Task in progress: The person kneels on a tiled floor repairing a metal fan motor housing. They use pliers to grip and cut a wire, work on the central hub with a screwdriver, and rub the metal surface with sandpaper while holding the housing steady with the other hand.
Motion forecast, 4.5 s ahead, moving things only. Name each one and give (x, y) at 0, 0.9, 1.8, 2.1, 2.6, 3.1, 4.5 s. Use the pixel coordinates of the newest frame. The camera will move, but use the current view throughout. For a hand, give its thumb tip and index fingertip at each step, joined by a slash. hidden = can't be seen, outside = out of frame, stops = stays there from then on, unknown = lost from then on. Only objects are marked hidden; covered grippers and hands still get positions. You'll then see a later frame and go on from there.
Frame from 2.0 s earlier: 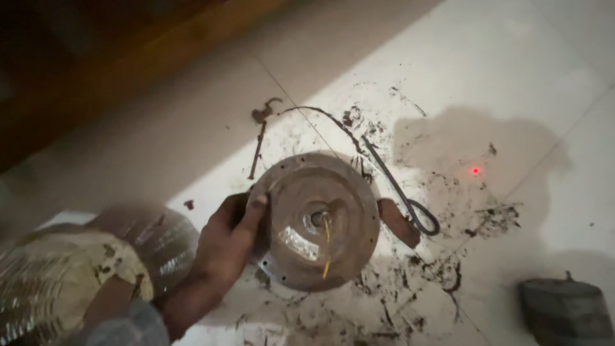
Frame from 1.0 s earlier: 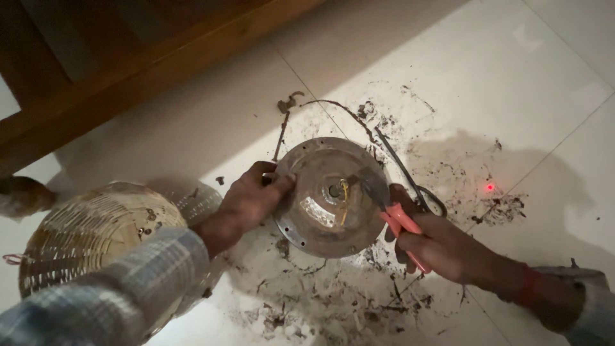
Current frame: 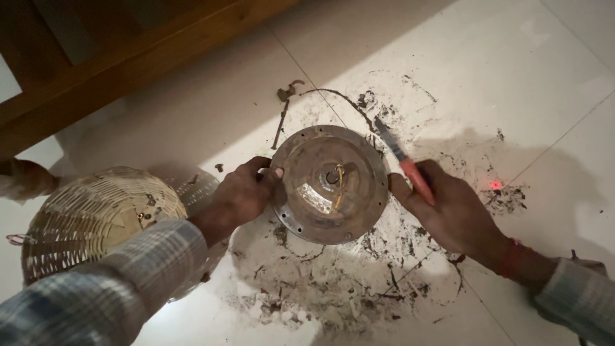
red-handled pliers: (405, 161) (375, 173) (377, 177) (397, 160) (377, 185) (386, 179) (381, 204)
left hand: (279, 169)/(270, 166) (278, 168)/(269, 170) (277, 171)/(269, 175) stops
right hand: (398, 188)/(414, 191) (380, 205)/(387, 200) (381, 213)/(390, 222) (388, 202)/(406, 158) (383, 216)/(392, 173) (392, 208)/(391, 164) (390, 209)/(399, 193)

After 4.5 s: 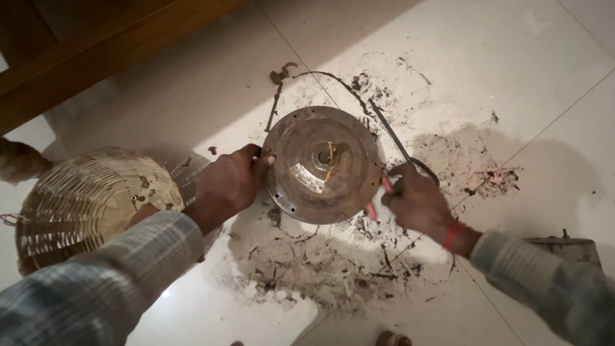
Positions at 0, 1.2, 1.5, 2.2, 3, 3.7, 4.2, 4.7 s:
round metal fan motor housing: (321, 165) (323, 172) (320, 172) (322, 174) (324, 172) (320, 176) (324, 177) (322, 186)
red-handled pliers: (377, 189) (389, 93) (391, 92) (380, 102) (375, 109) (381, 103) (368, 118) (388, 126)
left hand: (271, 157)/(261, 163) (386, 123)/(394, 115) (376, 88)/(391, 76) (375, 93)/(392, 81) (344, 119)/(342, 99) (329, 137)/(332, 124) (334, 143)/(334, 125) (335, 152)/(320, 122)
right hand: (385, 194)/(395, 178) (390, 51)/(374, 51) (390, 60)/(366, 41) (398, 93)/(398, 14) (384, 100)/(375, 58) (373, 104)/(388, 69) (373, 115)/(352, 84) (411, 115)/(405, 84)

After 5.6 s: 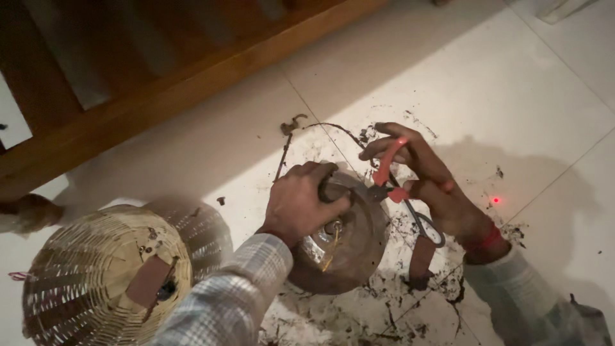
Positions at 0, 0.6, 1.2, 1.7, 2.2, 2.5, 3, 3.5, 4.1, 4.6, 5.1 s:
round metal fan motor housing: (332, 232) (329, 237) (322, 232) (326, 235) (321, 241) (321, 241) (324, 238) (325, 233) (326, 233) (324, 232) (321, 234)
red-handled pliers: (389, 185) (395, 195) (400, 196) (389, 188) (393, 216) (398, 222) (390, 202) (390, 184) (404, 218) (405, 229) (403, 233)
left hand: (345, 201)/(332, 168) (343, 207)/(331, 172) (343, 203)/(327, 168) (345, 210)/(339, 172) (350, 212)/(347, 185) (347, 211)/(344, 183) (337, 194)/(325, 170) (289, 195)/(273, 182) (290, 189)/(285, 182) (290, 188)/(282, 182) (283, 192)/(277, 189)
right hand: (408, 191)/(380, 135) (414, 181)/(409, 150) (400, 177)/(413, 165) (403, 175)/(386, 125) (403, 225)/(379, 184) (412, 218)/(406, 184) (415, 188)/(416, 162) (426, 162)/(437, 119) (436, 228)/(438, 155) (429, 243)/(433, 173) (393, 236)/(394, 192)

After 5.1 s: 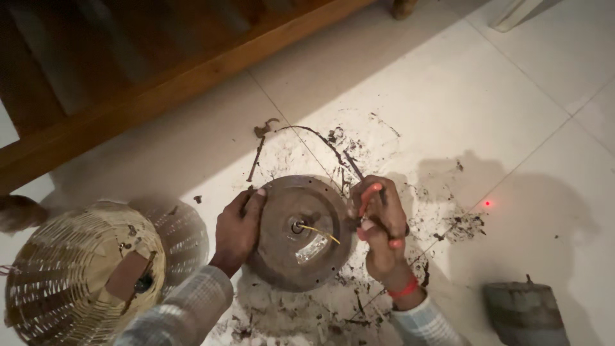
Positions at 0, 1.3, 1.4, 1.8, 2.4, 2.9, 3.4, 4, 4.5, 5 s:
round metal fan motor housing: (300, 233) (303, 237) (304, 237) (302, 240) (306, 242) (307, 237) (310, 233) (318, 226) (316, 209) (319, 208)
red-handled pliers: (368, 223) (354, 191) (352, 190) (357, 192) (360, 188) (382, 207) (379, 200) (374, 195) (385, 193) (397, 196)
left hand: (261, 192)/(258, 192) (273, 192)/(272, 190) (272, 190)/(271, 190) (273, 189)/(270, 189) (267, 199)/(265, 197) (263, 198)/(260, 197) (261, 205)/(257, 204) (289, 256)/(308, 263) (284, 237)/(299, 243) (285, 235)/(298, 244)
right hand: (359, 226)/(359, 185) (370, 200)/(330, 157) (364, 196)/(329, 167) (366, 183)/(343, 170) (372, 168)/(374, 166) (396, 166)/(382, 168) (392, 174)/(383, 153) (386, 175)/(377, 155) (389, 163)/(388, 148) (405, 181)/(416, 141)

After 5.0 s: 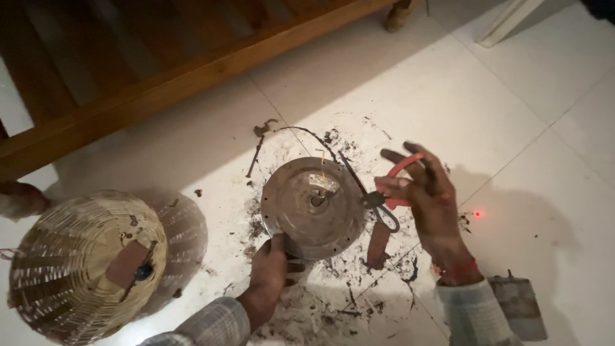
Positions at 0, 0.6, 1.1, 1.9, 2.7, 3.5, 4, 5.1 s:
round metal fan motor housing: (313, 209) (312, 209) (315, 213) (316, 218) (308, 217) (309, 218) (310, 216) (302, 218)
red-handled pliers: (388, 195) (379, 192) (374, 193) (376, 187) (371, 216) (375, 217) (377, 200) (361, 235)
left hand: (279, 233)/(292, 243) (279, 232)/(277, 240) (275, 185)/(265, 191) (265, 201)/(272, 205) (275, 171)/(275, 182) (270, 174)/(272, 186) (262, 188)/(266, 197) (268, 171)/(266, 182)
right hand: (395, 180)/(406, 143) (393, 191)/(407, 137) (376, 187)/(381, 149) (385, 163)/(401, 147) (378, 233)/(365, 178) (385, 208)/(389, 181) (386, 187)/(401, 156) (359, 231)/(364, 200)

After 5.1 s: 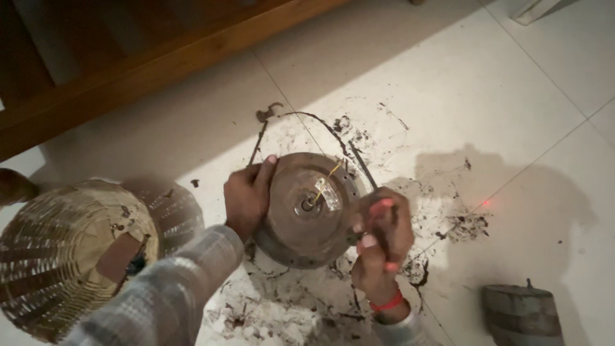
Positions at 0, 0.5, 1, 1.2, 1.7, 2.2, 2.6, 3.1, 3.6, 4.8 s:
red-handled pliers: (370, 235) (373, 208) (356, 211) (358, 219) (373, 225) (383, 222) (369, 227) (363, 214) (368, 223) (367, 227)
left hand: (272, 159)/(270, 169) (255, 174)/(257, 179) (264, 163)/(261, 171) stops
right hand: (368, 231)/(375, 198) (377, 200)/(392, 155) (372, 222)/(337, 187) (362, 222)/(342, 185) (381, 216)/(382, 189) (395, 216)/(391, 167) (383, 230)/(380, 173) (360, 196)/(361, 178) (380, 227)/(377, 171) (386, 241)/(379, 180)

